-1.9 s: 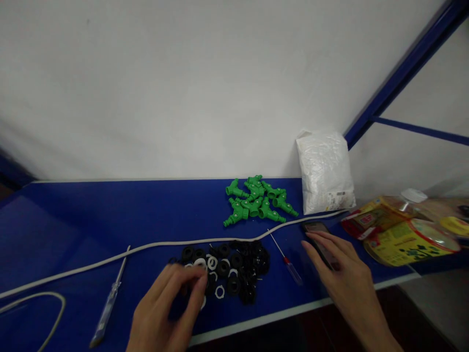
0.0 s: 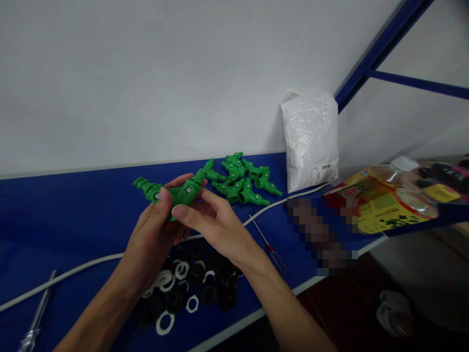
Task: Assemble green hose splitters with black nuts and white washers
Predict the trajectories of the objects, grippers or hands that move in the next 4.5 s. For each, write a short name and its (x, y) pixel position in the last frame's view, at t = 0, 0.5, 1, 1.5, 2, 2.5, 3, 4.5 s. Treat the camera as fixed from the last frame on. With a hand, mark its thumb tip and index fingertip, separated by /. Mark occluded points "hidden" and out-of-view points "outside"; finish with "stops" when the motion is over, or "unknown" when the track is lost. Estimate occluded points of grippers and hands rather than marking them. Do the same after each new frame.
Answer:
green hose splitter: (172, 198) (187, 193) (173, 188) (176, 194) (172, 199) (168, 200) (177, 203) (190, 191)
left hand: (171, 185)/(192, 179) (159, 182)/(194, 177) (142, 181)/(175, 172) (145, 179)/(181, 175) (149, 178)/(182, 179) (154, 179)/(179, 184) (158, 183)/(186, 185) (191, 195)/(186, 181)
right hand: (167, 212)/(166, 193) (161, 234)/(172, 209) (220, 277)/(214, 275) (216, 273)/(210, 268) (209, 248)/(204, 243) (214, 250)/(199, 248) (213, 240)/(197, 240) (201, 187)/(201, 179)

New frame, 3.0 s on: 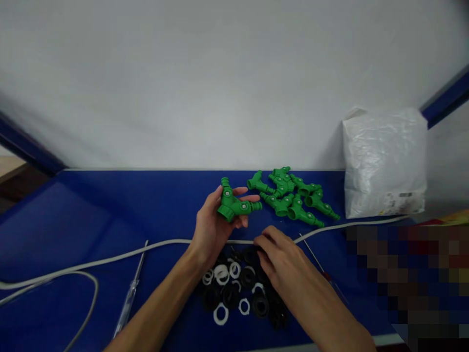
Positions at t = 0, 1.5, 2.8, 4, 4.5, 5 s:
green hose splitter: (232, 204) (241, 195) (242, 202) (231, 199) (225, 198) (228, 200)
small black valve knob: hidden (264, 193) (254, 200) (251, 198) hidden hidden
left hand: (228, 185)/(248, 190) (253, 200)/(244, 186) (249, 196)/(253, 206) (251, 197)/(246, 193) (243, 192)/(239, 191) (246, 196)/(243, 194)
right hand: (263, 247)/(248, 243) (265, 194)/(263, 186) (261, 201)/(253, 200) (261, 211)/(252, 211) (269, 249)/(268, 257) (273, 247)/(268, 255)

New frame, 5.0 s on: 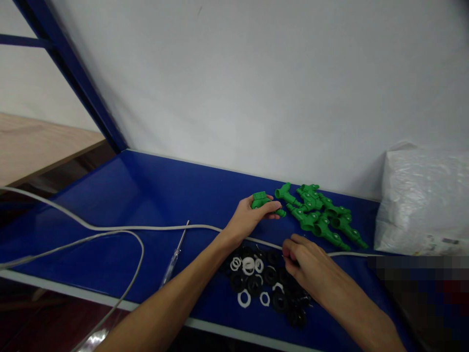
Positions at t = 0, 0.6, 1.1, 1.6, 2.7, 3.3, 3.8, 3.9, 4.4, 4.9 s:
green hose splitter: (262, 202) (263, 204) (272, 212) (268, 212) (267, 209) (265, 208) (264, 209) (263, 209) (260, 213) (260, 215)
small black valve knob: hidden hidden (280, 214) (276, 213) hidden hidden hidden hidden (267, 216) (266, 215)
red and purple screwdriver: (346, 295) (346, 295) (346, 295) (346, 295) (346, 295) (351, 300) (340, 225) (337, 207) (305, 202) (304, 202)
left hand: (282, 201)/(275, 200) (280, 205)/(272, 196) (282, 201)/(280, 204) (278, 202)/(279, 206) (287, 213)/(277, 200) (283, 210)/(274, 200) (280, 208)/(271, 201) (279, 206)/(271, 203) (270, 202)/(265, 204) (259, 200)/(263, 201)
right hand: (293, 255)/(287, 261) (293, 220)/(289, 210) (294, 209)/(292, 203) (286, 215)/(280, 212) (292, 218)/(286, 210) (356, 314)/(360, 313) unknown

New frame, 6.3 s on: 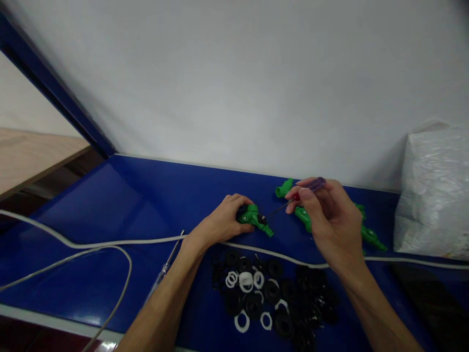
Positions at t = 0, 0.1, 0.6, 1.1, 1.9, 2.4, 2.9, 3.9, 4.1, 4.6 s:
red and purple screwdriver: (297, 197) (297, 198) (290, 199) (286, 199) (277, 203) (277, 204) (277, 203) (276, 204) (274, 204) (263, 192)
right hand: (299, 190)/(298, 190) (299, 191)/(298, 190) (291, 195)/(290, 193) (288, 196)/(288, 194) (282, 201)/(282, 195) (283, 201)/(283, 196) (283, 200)/(283, 196) (283, 202)/(282, 195) (280, 202)/(280, 196) (257, 190)/(260, 173)

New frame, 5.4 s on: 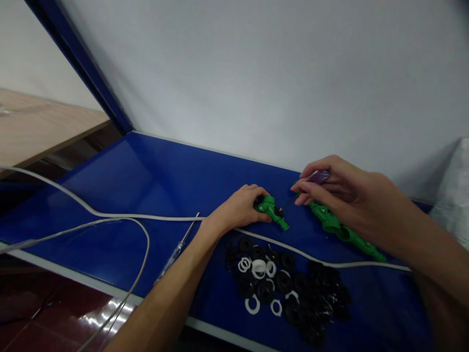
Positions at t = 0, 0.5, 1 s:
red and purple screwdriver: (308, 185) (308, 190) (305, 194)
right hand: (301, 187)/(302, 181) (299, 196)/(302, 197) (301, 194)/(308, 200)

